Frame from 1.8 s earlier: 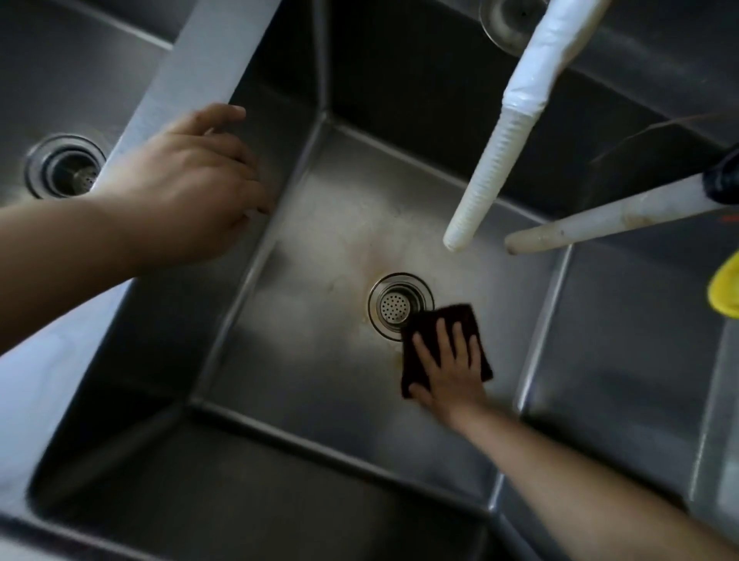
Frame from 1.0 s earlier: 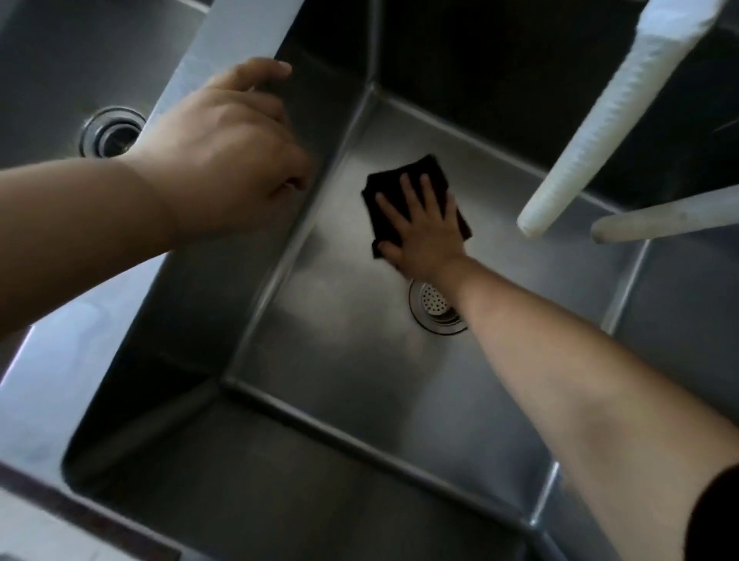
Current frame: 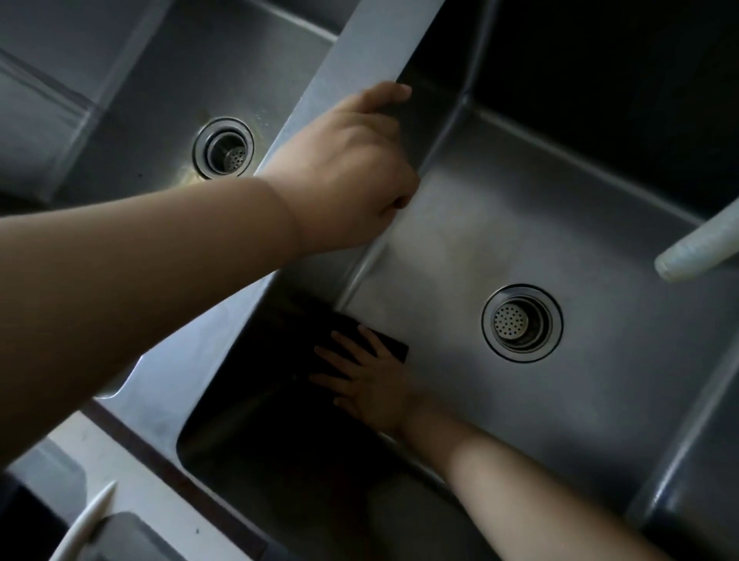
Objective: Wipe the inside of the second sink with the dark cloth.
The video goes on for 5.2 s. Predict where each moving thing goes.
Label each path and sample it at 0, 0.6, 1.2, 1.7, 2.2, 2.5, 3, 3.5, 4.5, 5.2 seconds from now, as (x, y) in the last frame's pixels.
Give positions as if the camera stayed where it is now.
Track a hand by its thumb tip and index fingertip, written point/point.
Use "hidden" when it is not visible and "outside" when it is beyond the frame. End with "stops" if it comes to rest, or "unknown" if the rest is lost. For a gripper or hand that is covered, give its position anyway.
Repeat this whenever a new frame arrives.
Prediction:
dark brown cloth: (352, 353) (454, 177) (603, 203) (561, 252) (509, 246) (636, 316) (549, 360) (541, 336) (567, 365) (529, 402)
left hand: (394, 186)/(390, 199) (401, 176)/(388, 202) (394, 189)/(381, 200) (389, 187)/(376, 199) (376, 186)/(370, 193) (385, 247)/(396, 234) (467, 345)/(509, 313) (461, 351)/(508, 309) (462, 357)/(508, 312) (447, 335)/(498, 278)
right hand: (339, 399)/(321, 374) (426, 210)/(425, 173) (565, 225)/(588, 186) (516, 259)/(545, 223) (471, 271)/(477, 229) (587, 313)/(619, 279) (506, 382)/(516, 344) (491, 335)/(509, 321) (544, 378)/(538, 368) (482, 405)/(511, 367)

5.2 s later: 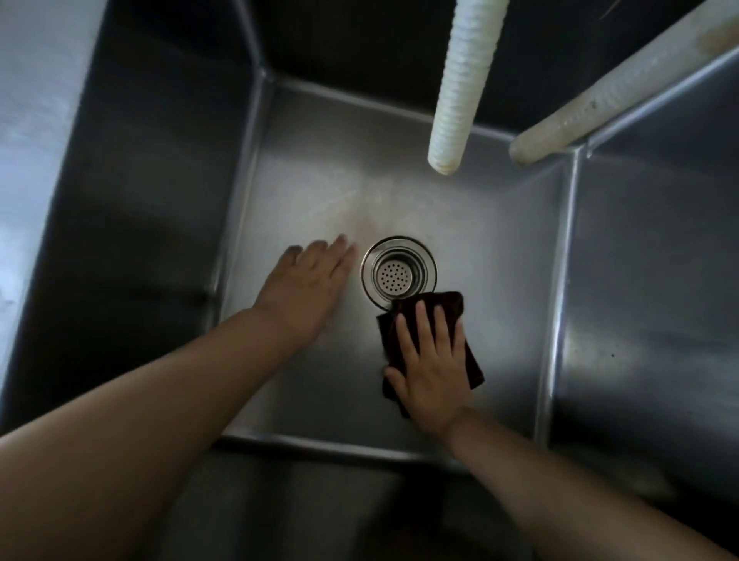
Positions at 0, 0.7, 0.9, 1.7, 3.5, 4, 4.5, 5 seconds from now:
dark brown cloth: (428, 342) (339, 383) (444, 355) (397, 470) (457, 476) (567, 381) (598, 194) (563, 182)
left hand: (329, 312)/(354, 237) (246, 256)/(263, 211) (264, 261)/(276, 216) (131, 254)/(168, 236) (336, 324)/(359, 303) (376, 319)/(393, 306) (324, 323)/(337, 307) (293, 280)/(310, 229)
right hand: (390, 365)/(404, 318) (335, 427)/(309, 385) (423, 393)/(413, 341) (396, 469)/(399, 456) (473, 490)/(463, 482) (538, 376)/(532, 373) (568, 191)/(563, 193) (536, 175)/(556, 163)

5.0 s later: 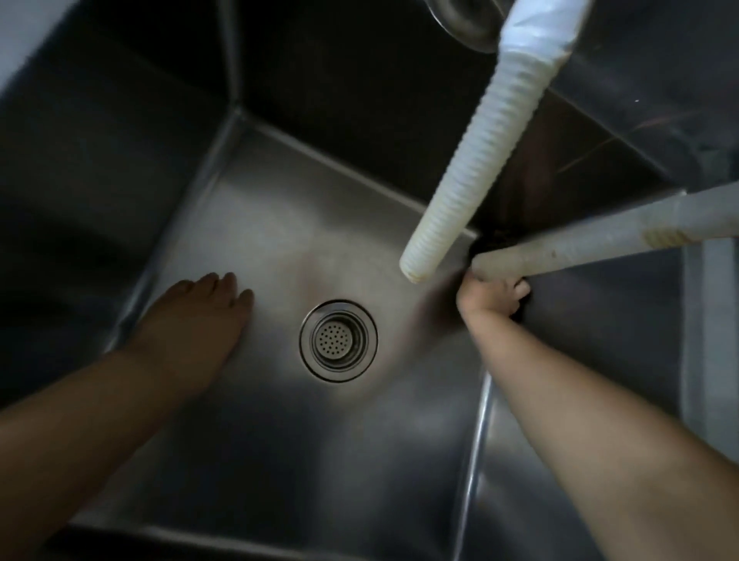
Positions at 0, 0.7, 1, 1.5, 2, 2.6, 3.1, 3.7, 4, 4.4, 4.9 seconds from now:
dark brown cloth: (499, 278) (286, 159) (254, 146) (480, 276) (374, 229) (349, 242) (464, 340) (220, 270) (188, 400) (298, 266) (294, 405)
left hand: (221, 334)/(253, 279) (215, 335)/(240, 270) (209, 333)/(235, 270) (215, 336)/(235, 274) (212, 337)/(235, 275) (211, 346)/(237, 275) (208, 351)/(228, 289) (61, 394)/(104, 369) (12, 436)/(28, 430) outside/(18, 430) (145, 383)/(186, 357)
right hand: (477, 267)/(494, 260) (262, 174)/(268, 130) (241, 179)/(231, 135) (449, 285)/(458, 276) (341, 247)/(358, 220) (330, 276)/(334, 238) (438, 361)/(454, 336) (203, 318)/(195, 271) (198, 455)/(169, 423) (284, 303)/(280, 256) (294, 455)/(277, 413)

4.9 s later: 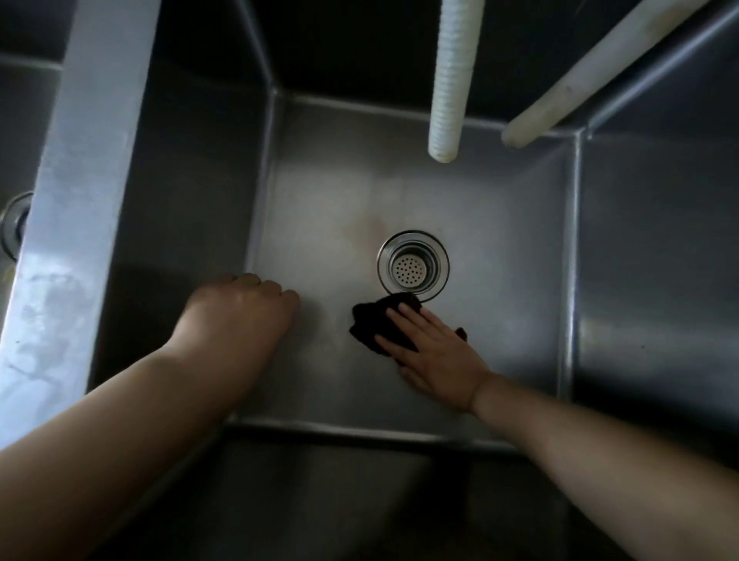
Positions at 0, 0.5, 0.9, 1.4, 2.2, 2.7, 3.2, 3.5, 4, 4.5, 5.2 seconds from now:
dark brown cloth: (390, 325) (524, 209) (514, 304) (332, 311) (467, 312) (459, 367) (271, 383) (380, 403) (553, 400) (426, 448) (224, 447)
left hand: (277, 307)/(298, 288) (300, 320)/(318, 305) (239, 307)/(262, 290) (170, 254)/(175, 260) (160, 255)/(162, 272) (164, 257)/(160, 277) (159, 254)/(165, 270) (171, 269)/(170, 282) (301, 366)/(292, 362) (215, 388)/(231, 379) outside/(19, 459)
right hand: (400, 363)/(378, 333) (501, 244)/(513, 204) (484, 344)/(499, 297) (318, 365)/(313, 312) (464, 360)/(453, 310) (457, 419)/(440, 367) (284, 426)/(245, 412) (419, 427)/(364, 423) (553, 413)/(529, 375) (443, 439)/(410, 438) (245, 453)/(219, 431)

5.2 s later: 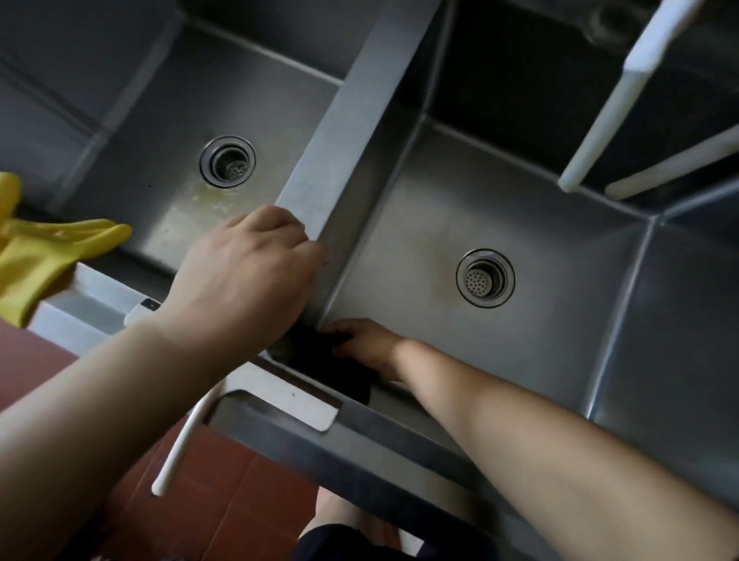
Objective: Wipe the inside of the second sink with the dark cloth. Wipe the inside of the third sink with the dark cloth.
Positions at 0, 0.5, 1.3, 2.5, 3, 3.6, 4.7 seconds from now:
dark brown cloth: (323, 347) (390, 331) outside outside (16, 94) (129, 159) (164, 76)
left hand: (302, 263)/(306, 265) (265, 344)/(285, 322) outside outside outside/(25, 60) outside outside
right hand: (339, 355)/(320, 336) (397, 334)/(367, 293) outside outside (100, 149)/(136, 149) (107, 190)/(114, 155) (134, 95)/(143, 69)

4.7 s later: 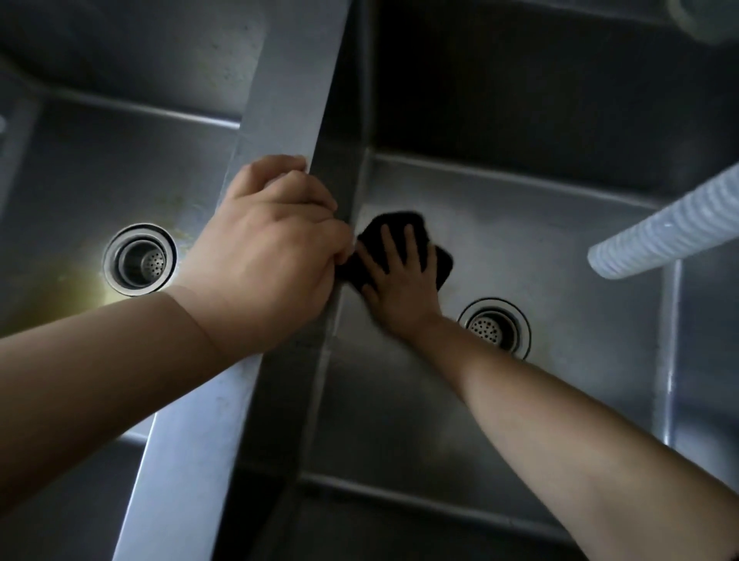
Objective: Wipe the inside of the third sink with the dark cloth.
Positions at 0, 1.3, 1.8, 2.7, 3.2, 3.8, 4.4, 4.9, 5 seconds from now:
dark brown cloth: (396, 251) (395, 184) (496, 210) (360, 421) (423, 331) (478, 415) (517, 458) (529, 467) (534, 477)
left hand: (327, 240)/(336, 254) (325, 235)/(329, 255) (325, 238)/(331, 251) (318, 241)/(326, 246) (316, 238)/(326, 239) (337, 268)/(341, 265) (443, 411)/(456, 353) (444, 419)/(479, 352) (443, 423)/(480, 351)
right hand: (362, 285)/(361, 246) (386, 209)/(379, 176) (457, 218)/(476, 183) (395, 436)/(365, 435) (426, 379)/(401, 341) (500, 446)/(459, 433) (551, 481)/(508, 480) (568, 519)/(516, 506) (579, 524)/(527, 517)

